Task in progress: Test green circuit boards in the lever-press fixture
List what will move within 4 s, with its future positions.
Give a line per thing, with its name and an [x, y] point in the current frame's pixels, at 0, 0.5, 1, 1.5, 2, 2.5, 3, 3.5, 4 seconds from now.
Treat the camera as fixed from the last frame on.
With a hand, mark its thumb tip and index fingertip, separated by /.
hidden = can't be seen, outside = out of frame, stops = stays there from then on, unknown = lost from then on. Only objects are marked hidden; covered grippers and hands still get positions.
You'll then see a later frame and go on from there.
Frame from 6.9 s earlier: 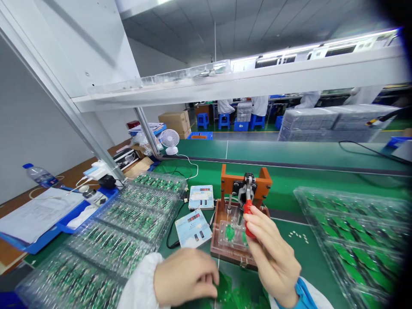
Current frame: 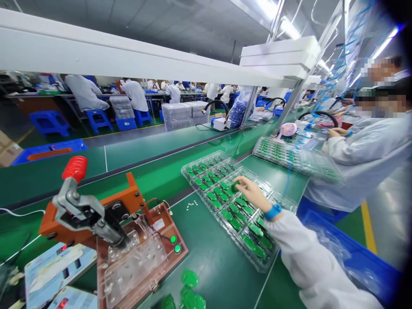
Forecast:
green circuit board: hidden hidden [190, 282] [190, 282] [189, 286] [163, 274] [147, 261] stops
green circuit board: hidden hidden hidden outside outside outside outside [123, 282] [120, 286]
right hand: [233, 187]/[232, 185] [229, 180]/[231, 179] [221, 202]/[221, 200] [203, 278]/[180, 282] [200, 284]/[182, 286] [173, 274]/[156, 270] [156, 264]/[147, 263] [153, 268]/[146, 265] [152, 271]/[147, 267]

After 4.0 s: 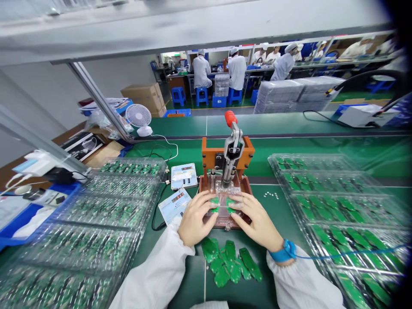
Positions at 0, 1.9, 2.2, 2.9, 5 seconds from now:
red-handled press lever: [230, 119] [233, 179] stops
right hand: [233, 213]/[229, 208] [238, 210]/[223, 204] [244, 215]/[230, 205] [249, 212]/[232, 206] [242, 208]/[228, 206]

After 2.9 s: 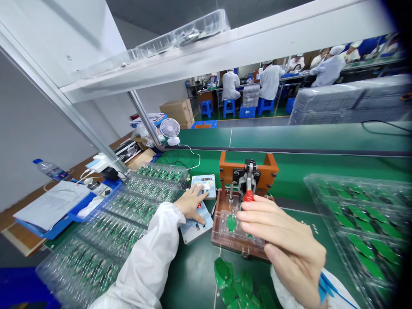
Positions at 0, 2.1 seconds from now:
right hand: [264, 241]/[242, 229] [258, 234]/[239, 229]

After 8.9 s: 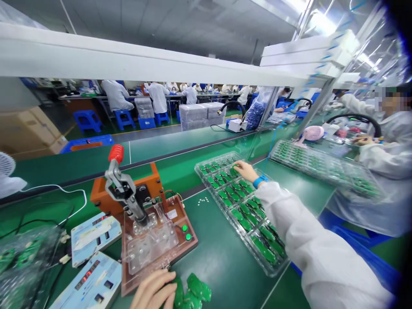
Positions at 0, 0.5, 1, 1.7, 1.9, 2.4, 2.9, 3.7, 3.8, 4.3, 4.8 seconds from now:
green circuit board: hidden hidden hidden [191, 290] [191, 290] [196, 289] [184, 274] [162, 242] [161, 242] [161, 241] [159, 246]
green circuit board: hidden hidden hidden hidden hidden outside outside [137, 273] [138, 260] [142, 252] [139, 256]
right hand: [229, 166]/[231, 167] [228, 166]/[231, 166] [233, 165]/[234, 163] [227, 179]/[224, 176] [218, 249]/[211, 248] [204, 302]/[193, 294] [189, 285]/[184, 279] [164, 249]/[163, 243] [164, 250]/[163, 244] [167, 247]/[164, 242] [126, 155]/[126, 149]

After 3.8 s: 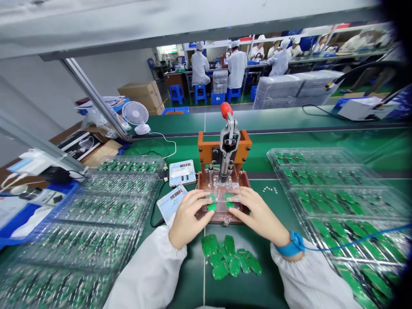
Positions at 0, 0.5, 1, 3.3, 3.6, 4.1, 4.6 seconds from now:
left hand: [211, 210]/[213, 205] [213, 207]/[215, 203] [214, 228]/[212, 234] [188, 212]/[187, 179] [182, 214]/[182, 179] stops
right hand: [230, 208]/[228, 203] [233, 207]/[229, 202] [238, 108]/[233, 105] [290, 181]/[280, 185] [286, 177]/[275, 183] [283, 175]/[274, 182] [277, 175]/[269, 183]

